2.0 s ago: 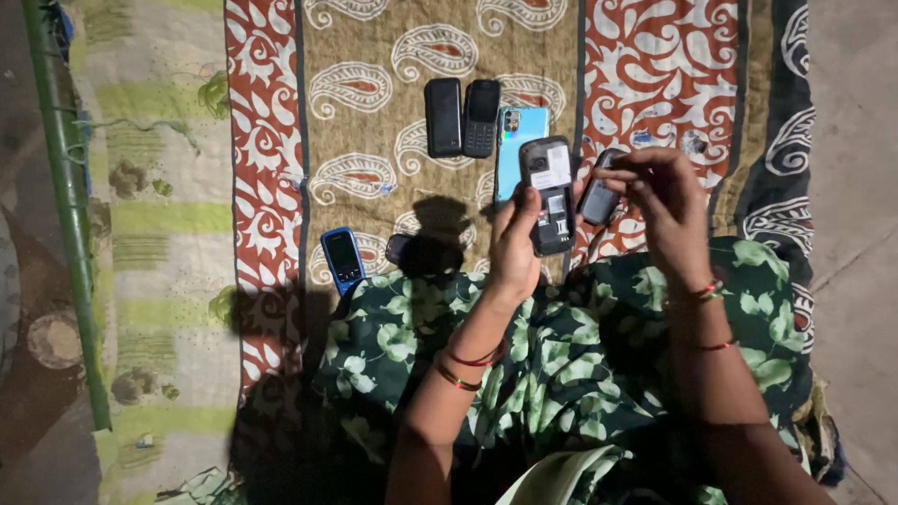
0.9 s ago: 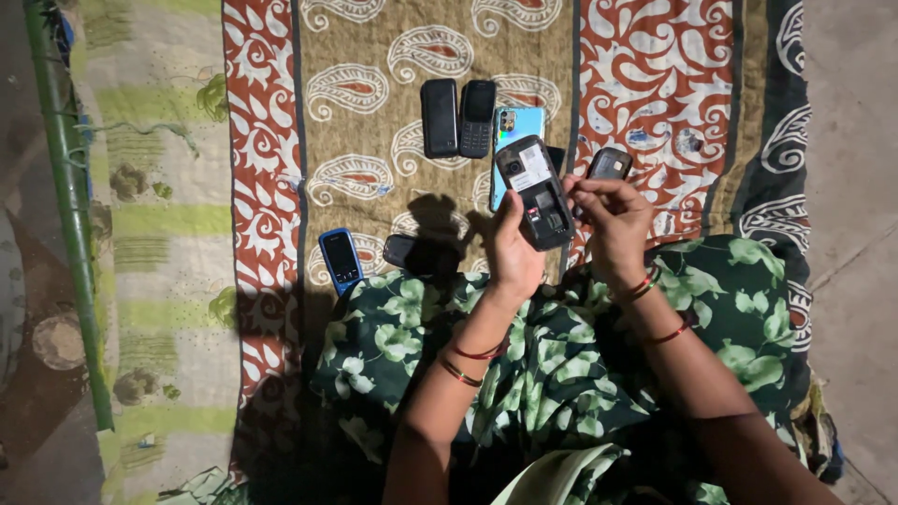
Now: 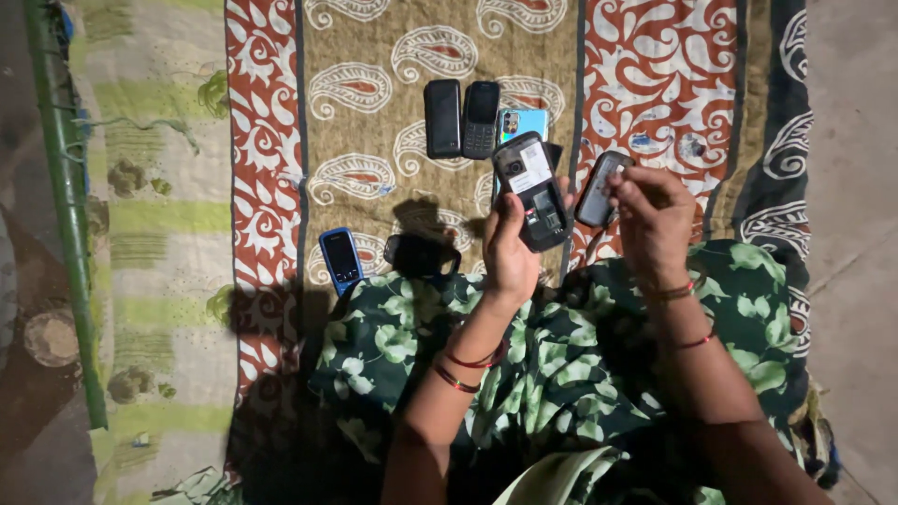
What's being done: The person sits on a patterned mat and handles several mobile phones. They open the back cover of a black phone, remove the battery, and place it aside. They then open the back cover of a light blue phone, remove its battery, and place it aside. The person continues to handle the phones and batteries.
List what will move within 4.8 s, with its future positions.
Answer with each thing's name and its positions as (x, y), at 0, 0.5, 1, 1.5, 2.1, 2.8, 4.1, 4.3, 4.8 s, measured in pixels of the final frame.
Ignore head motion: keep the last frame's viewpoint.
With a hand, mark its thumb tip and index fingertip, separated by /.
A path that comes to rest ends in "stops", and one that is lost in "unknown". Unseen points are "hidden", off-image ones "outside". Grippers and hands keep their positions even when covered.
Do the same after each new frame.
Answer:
black phone with open back: (532, 191) (538, 199) (551, 204) (554, 205) (555, 203) (549, 203) stops
thin metal pin: hidden hidden (561, 258) (561, 258) (562, 257) (575, 225) (566, 251) (569, 237) (587, 230)
left hand: (507, 198)/(533, 167) (517, 205)/(547, 179) (527, 212)/(556, 190) (531, 213)/(558, 192) (532, 212)/(561, 188) (524, 207)/(563, 186) (522, 210)/(557, 184) stops
right hand: (623, 183)/(627, 170) (597, 230)/(589, 215) (575, 242)/(568, 231) (575, 236)/(570, 227) (575, 238)/(575, 230) (597, 234)/(594, 217) (579, 250)/(580, 233) (581, 242)/(584, 227) (615, 229)/(609, 216)

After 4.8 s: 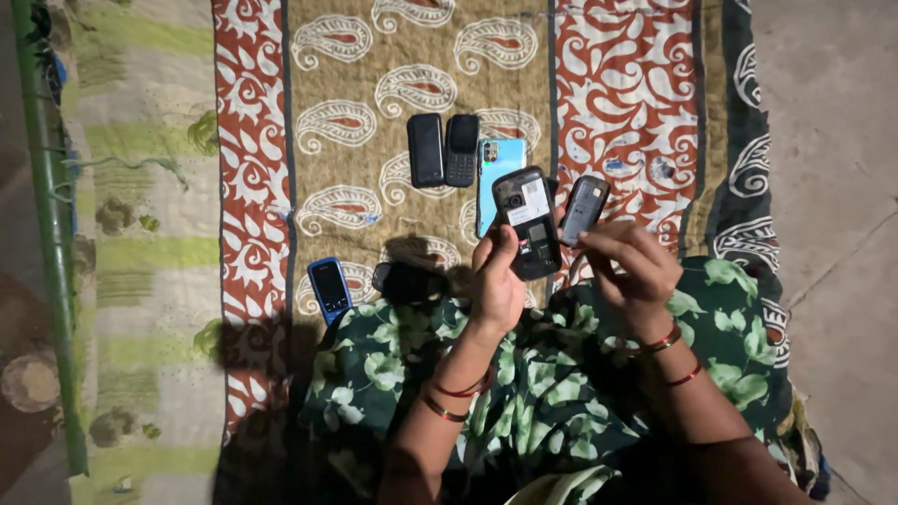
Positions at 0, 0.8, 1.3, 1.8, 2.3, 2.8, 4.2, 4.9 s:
thin metal pin: (567, 245) (561, 254) (555, 256) (553, 265) (554, 256) stops
right hand: (593, 243)/(586, 231) (581, 264)/(578, 246) (568, 266)/(568, 263) (566, 277)/(570, 262) (570, 260)/(572, 248) (563, 261)/(568, 254) (567, 273)/(567, 259) (559, 263)/(569, 258)

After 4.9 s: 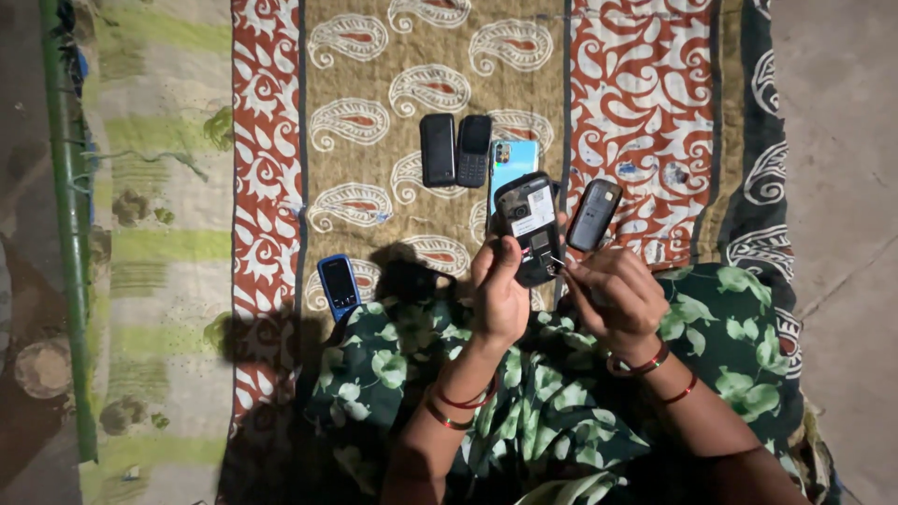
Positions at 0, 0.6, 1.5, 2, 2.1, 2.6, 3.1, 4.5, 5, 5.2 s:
black phone with open back: (530, 227) (536, 230) (556, 235) (536, 233) (546, 238) (601, 298) (521, 227) (550, 239) (539, 237) (539, 236)
thin metal pin: (557, 261) (556, 267) (554, 275) hidden hidden hidden (575, 252) hidden hidden hidden
left hand: (509, 240)/(535, 215) (513, 241)/(542, 219) (533, 236)/(561, 223) (515, 233)/(543, 220) (525, 245)/(550, 235) (604, 296)/(614, 277) (499, 233)/(521, 205) (533, 262)/(550, 231) (525, 263)/(541, 237) (524, 266)/(538, 237)
right hand: (569, 271)/(579, 266) (564, 273)/(573, 268) (569, 273)/(579, 266) (630, 265)/(623, 263) (632, 267)/(626, 268) (650, 278)/(650, 269) (589, 271)/(590, 262) (576, 273)/(576, 265) (568, 278)/(560, 270) (566, 278)/(559, 270)

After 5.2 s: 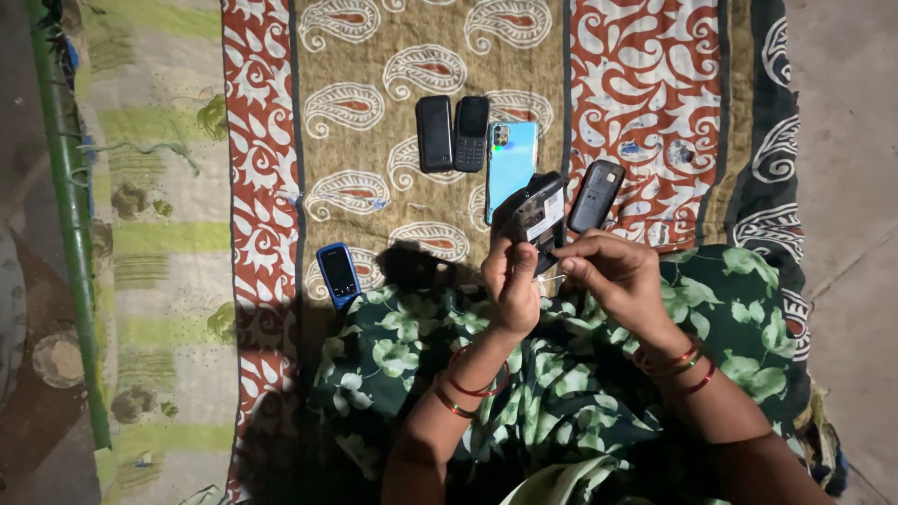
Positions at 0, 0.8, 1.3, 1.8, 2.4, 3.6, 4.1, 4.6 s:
black phone with open back: (537, 220) (535, 224) (530, 212) (526, 211) (533, 218) (533, 220) (522, 217) (515, 227)
left hand: (522, 251)/(537, 221) (519, 244)/(533, 203) (502, 215)/(535, 189) (501, 216)/(526, 188) (511, 228)/(540, 200) (515, 229)/(536, 207) (503, 226)/(524, 201) (490, 240)/(512, 206)
right hand: (567, 263)/(559, 255) (574, 264)/(578, 255) (631, 237)/(628, 205) (578, 252)/(576, 244) (572, 258)/(575, 246) (569, 257)/(568, 252) (579, 251)/(581, 247) (593, 270)/(592, 256)

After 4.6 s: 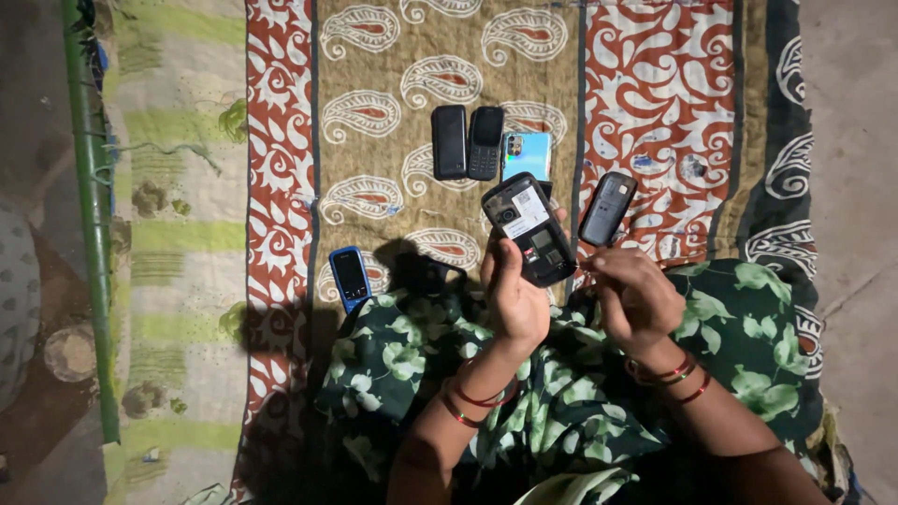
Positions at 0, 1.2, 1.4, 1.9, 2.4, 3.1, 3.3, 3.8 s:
black phone with open back: (529, 229) (533, 236) (532, 234) (530, 241) (528, 241) (520, 244) (523, 246) (536, 237)
thin metal pin: (577, 264) (562, 271) (564, 276) (559, 288) (555, 285) (568, 273) (567, 285) (571, 267)
left hand: (504, 241)/(526, 208) (514, 251)/(533, 217) (515, 250)/(530, 216) (514, 263)/(522, 220) (519, 266)/(511, 224) (503, 265)/(502, 224) (505, 266)/(505, 224) (516, 252)/(527, 214)
right hand: (606, 273)/(605, 259) (575, 283)/(574, 277) (577, 283)/(582, 273) (573, 278)/(581, 282) (570, 272)/(575, 280) (574, 286)/(586, 285) (579, 283)/(590, 278) (588, 273)/(592, 264)

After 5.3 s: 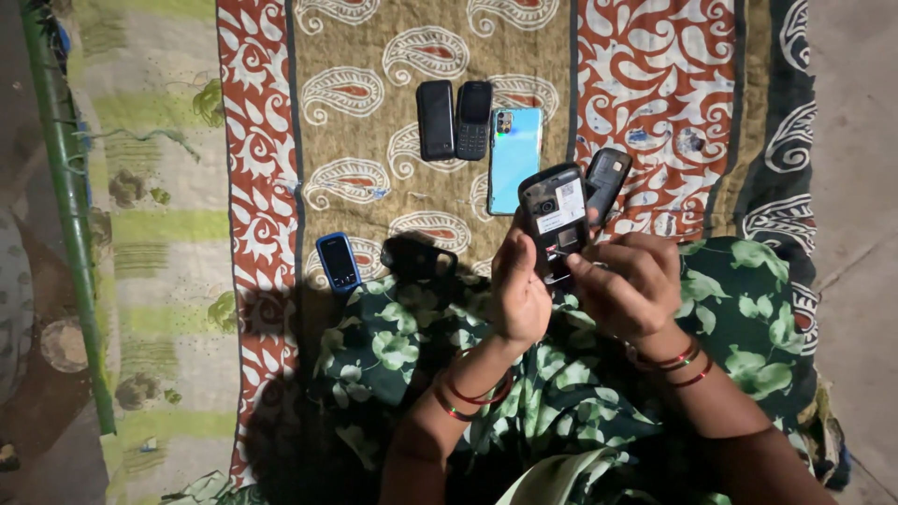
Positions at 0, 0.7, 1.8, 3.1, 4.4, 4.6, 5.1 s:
black phone with open back: (558, 224) (539, 195) (543, 184) (570, 200) (581, 214) (583, 210) (568, 206)
thin metal pin: (560, 278) hidden hidden (570, 246) (583, 267) hidden hidden
left hand: (516, 234)/(558, 199) (544, 207)/(549, 177) (540, 199)/(532, 168) (509, 215)/(574, 184) (525, 233)/(583, 189) (546, 231)/(585, 188) (566, 221)/(567, 179)
right hand: (581, 260)/(576, 258) (622, 206)/(618, 197) (525, 286)/(512, 270) (588, 238)/(587, 229) (594, 253)/(594, 240) (620, 240)/(621, 225) (649, 209)/(650, 203)

